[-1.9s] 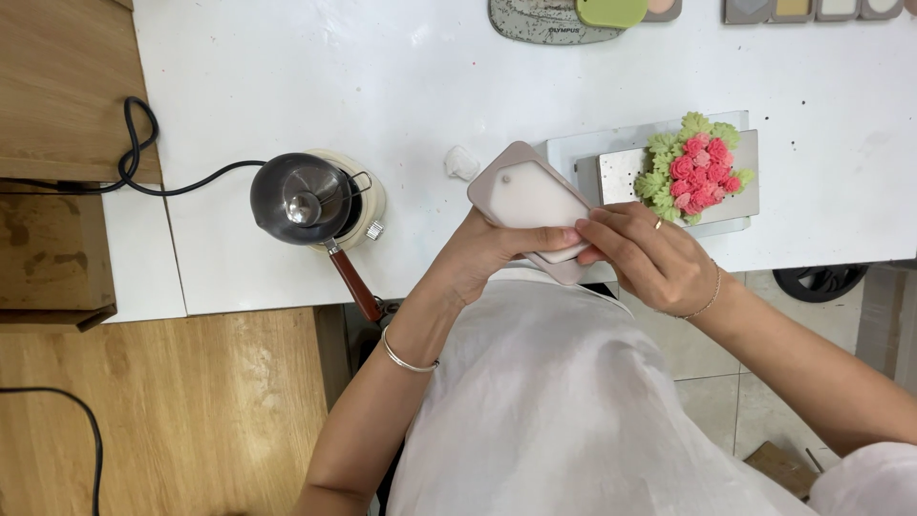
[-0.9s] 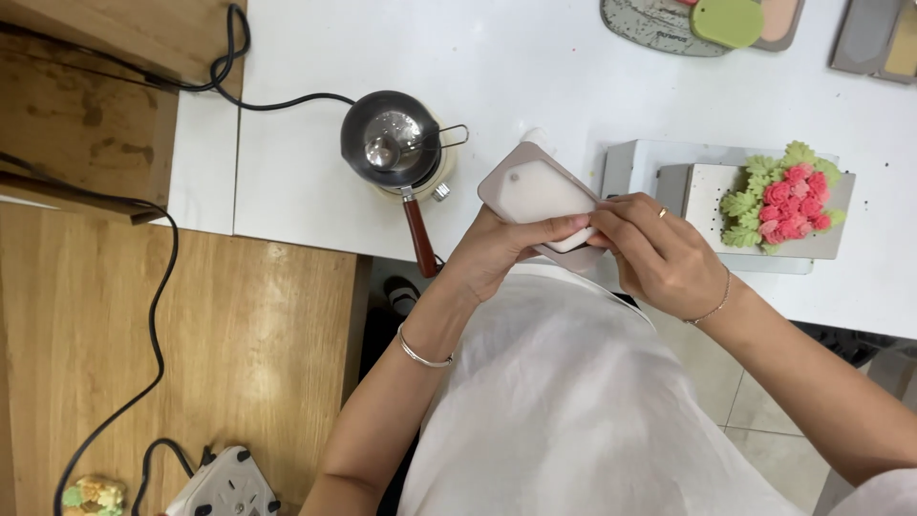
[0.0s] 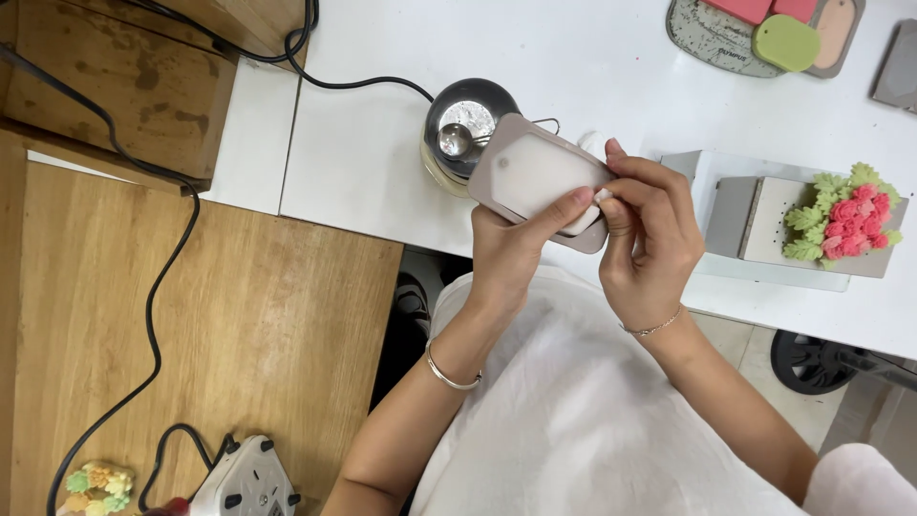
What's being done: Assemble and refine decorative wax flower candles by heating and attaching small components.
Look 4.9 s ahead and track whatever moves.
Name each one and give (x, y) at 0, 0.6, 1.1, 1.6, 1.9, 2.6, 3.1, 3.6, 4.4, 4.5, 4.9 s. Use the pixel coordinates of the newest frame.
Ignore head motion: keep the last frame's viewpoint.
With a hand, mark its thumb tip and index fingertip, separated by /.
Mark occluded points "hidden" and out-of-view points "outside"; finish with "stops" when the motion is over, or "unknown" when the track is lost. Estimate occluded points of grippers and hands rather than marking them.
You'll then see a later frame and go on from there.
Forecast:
gray silicone mold with white wax tablet: (545, 182) (490, 185) (493, 177) (548, 173) (540, 162) (525, 160) (518, 168) (311, 160) (581, 185) (619, 185) (759, 190)
small white wax fragment: (602, 196) (539, 202) (542, 208) (576, 213) (587, 200) (587, 187) (589, 180) (522, 152) hidden hidden hidden
left hand: (580, 195)/(568, 170) (529, 192)/(534, 188) (529, 190)/(528, 188) (573, 198)/(560, 196) (578, 185)/(571, 186) (566, 171)/(558, 162) (558, 169)/(548, 158) (357, 139)/(342, 131) (619, 222)/(602, 181) (647, 234)/(630, 183) (778, 237)/(730, 140)
right hand: (608, 186)/(606, 190) (546, 206)/(550, 193) (551, 223)/(545, 199) (578, 225)/(583, 213) (585, 199)/(595, 197) (584, 196)/(597, 182) (592, 179)/(606, 179) (523, 164)/(535, 154) (642, 204)/(630, 188) (668, 211)/(661, 193) (776, 218)/(770, 203)

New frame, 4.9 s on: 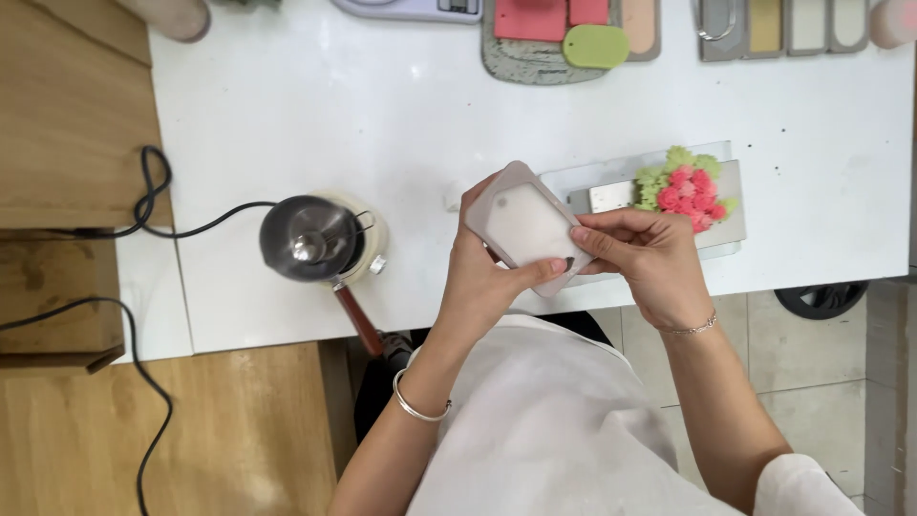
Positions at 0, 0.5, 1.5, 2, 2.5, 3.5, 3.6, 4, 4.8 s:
gray silicone mold with white wax tablet: (527, 226) (809, 22) (714, 0) stops
small steel pot with wooden handle: (308, 239) (308, 239) (308, 239) (308, 239) (308, 239) (345, 210) (350, 206) (336, 213) (418, 125)
steel scoop with wire handle: (330, 238) (330, 238) (330, 238) (330, 238) (335, 201) (366, 214) (371, 209) (366, 208) outside
left hand: (566, 261)/(508, 178) (689, 133)/(644, 105) (642, 68)/(646, 85) (330, 204)/(318, 191) (322, 269)/(292, 253) (383, 281)/(397, 297) (383, 282)/(396, 296) (381, 283)/(395, 297) (543, 70)/(484, 55)
right hand: (584, 231)/(578, 218) (833, 48)/(830, 43) (812, 71)/(800, 66) (400, 192)/(399, 169) (327, 208)/(326, 191) (356, 220)/(351, 213) (359, 222)/(352, 217) (364, 218)/(357, 212) outside

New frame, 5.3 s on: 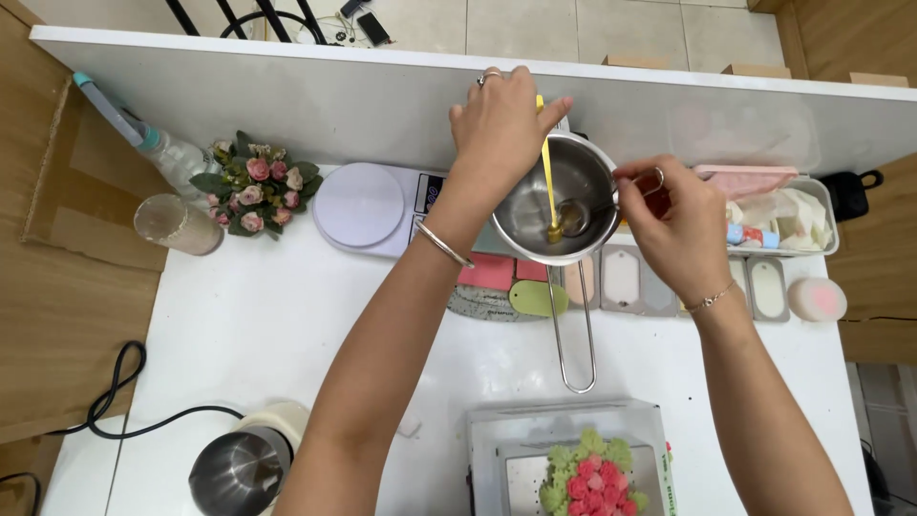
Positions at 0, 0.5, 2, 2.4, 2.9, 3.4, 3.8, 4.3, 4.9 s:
small steel pot with wooden handle: (238, 474) (238, 474) (222, 471) (222, 471) (206, 480) (214, 475) (223, 471) (210, 476) (192, 480)
steel scoop with wire handle: (602, 201) (580, 205) hidden hidden hidden hidden hidden hidden hidden
long gold spoon: (547, 169) (562, 180) (274, 460) (277, 460) (283, 461) (279, 458) (282, 465) (293, 445) (276, 447)
left hand: (564, 103)/(522, 91) (588, 130)/(576, 129) outside outside outside outside outside outside outside
right hand: (625, 180)/(623, 176) (644, 195)/(660, 184) (224, 496)/(233, 485) (231, 495)/(241, 483) (233, 497)/(244, 484) (230, 496)/(241, 486) (232, 496)/(244, 487) (251, 461)/(258, 461) (237, 459)/(243, 461)

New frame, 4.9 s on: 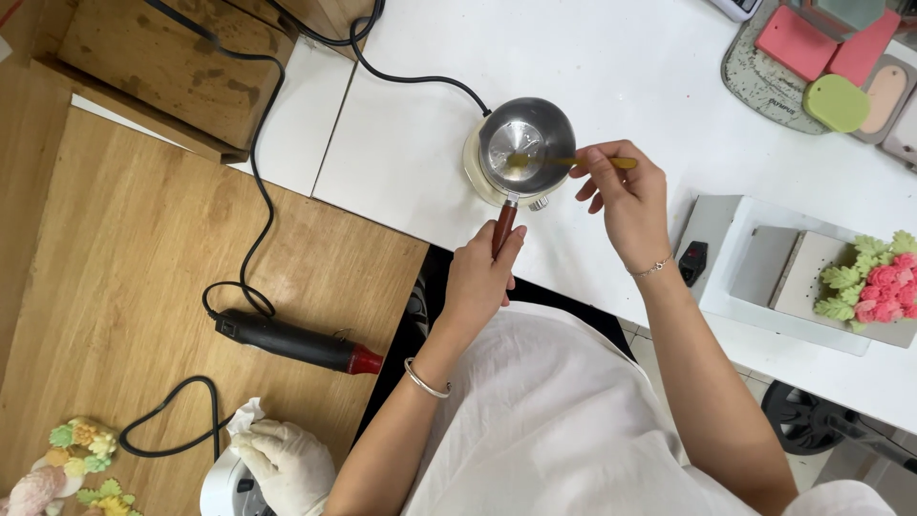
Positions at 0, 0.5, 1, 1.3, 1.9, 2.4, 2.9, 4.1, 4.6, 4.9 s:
small steel pot with wooden handle: (527, 148) (533, 148) (538, 149) (533, 146) (535, 144) (546, 152) (551, 152) (551, 154) (549, 153) (542, 149)
long gold spoon: (570, 162) (586, 161) (593, 161) (600, 160) (572, 178) (601, 159) (610, 158) (606, 173) (594, 189) (590, 178)
left hand: (525, 228)/(515, 252) (527, 231)/(514, 253) (527, 232)/(510, 249) (525, 229)/(511, 252) (517, 220)/(513, 224) (529, 230)/(514, 245) (527, 231)/(505, 243) (527, 236)/(501, 240) (528, 236)/(504, 240) (531, 231)/(521, 245)
right hand: (598, 148)/(586, 155) (607, 147)/(598, 153) (618, 142)/(610, 153) (629, 145)/(615, 157) (598, 170)/(589, 168) (629, 153)/(618, 156) (637, 160)/(624, 159) (638, 175)/(622, 173) (629, 189)/(609, 187) (614, 189)/(604, 183)

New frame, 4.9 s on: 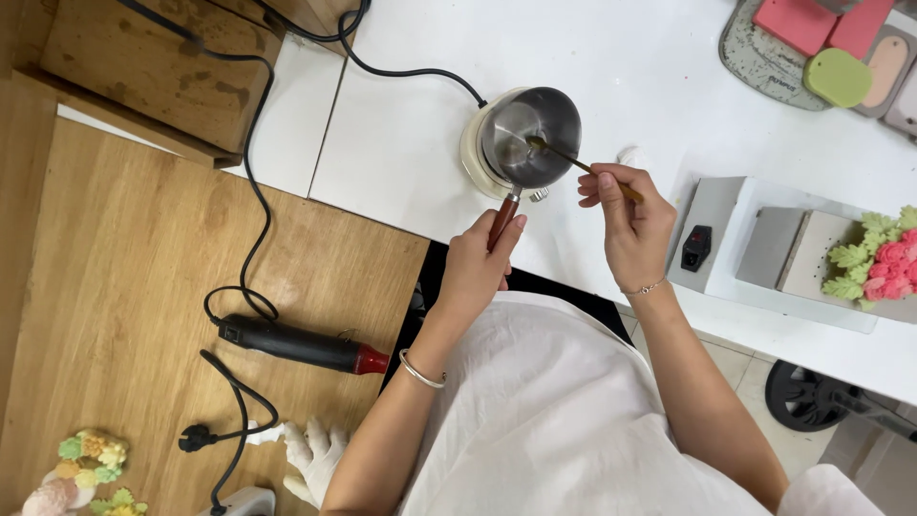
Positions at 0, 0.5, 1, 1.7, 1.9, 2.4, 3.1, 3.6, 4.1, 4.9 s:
long gold spoon: (580, 165) (529, 134) (517, 155) (570, 151) (570, 151) (570, 151) (570, 151) (553, 162) (586, 134) (579, 124)
black heat gun with red nozzle: (301, 345) (301, 345) (301, 345) (301, 345) (301, 345) (301, 345) (306, 331) (316, 218) (505, 104) (505, 101)
left hand: (523, 220)/(514, 235) (339, 239)/(333, 246) (450, 256)/(428, 280) (719, 366)/(711, 362) (785, 334)/(774, 309) (446, 298)/(446, 305) (278, 302)/(256, 316) (216, 244)/(241, 172) (555, 122)/(494, 78) (554, 112)/(495, 71)
right hand: (604, 174)/(595, 169) (585, 143)/(578, 140) (569, 162)/(570, 152) (750, 310)/(732, 300) (876, 344)/(850, 340) (809, 327)/(783, 316) (619, 293)/(608, 281) (589, 181)/(613, 158) (613, 136)/(621, 132) (600, 117)/(586, 121)

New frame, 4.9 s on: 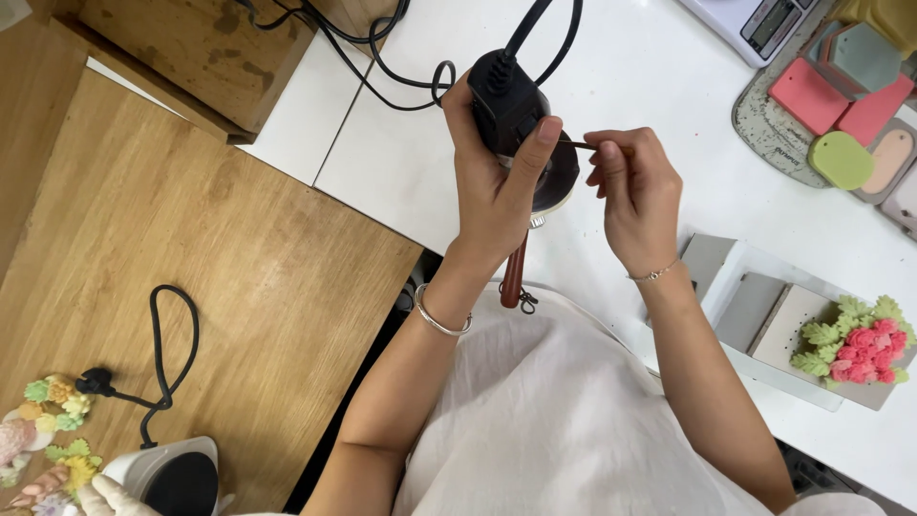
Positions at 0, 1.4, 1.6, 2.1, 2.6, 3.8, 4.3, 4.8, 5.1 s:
long gold spoon: (580, 145) (591, 183) (588, 192) (599, 167) (583, 192) (591, 181) stops
left hand: (554, 127)/(502, 79) (556, 131)/(508, 89) (555, 131)/(506, 88) (556, 130)/(506, 92) (548, 133)/(493, 84) (540, 152)/(480, 70) stops
right hand: (602, 141)/(588, 143) (613, 179)/(611, 183) (611, 184)/(607, 189) (619, 179)/(615, 180) (606, 187)/(600, 188) (613, 181)/(606, 182) (604, 184)/(600, 183) (612, 185)/(605, 186) (604, 188)/(598, 184)

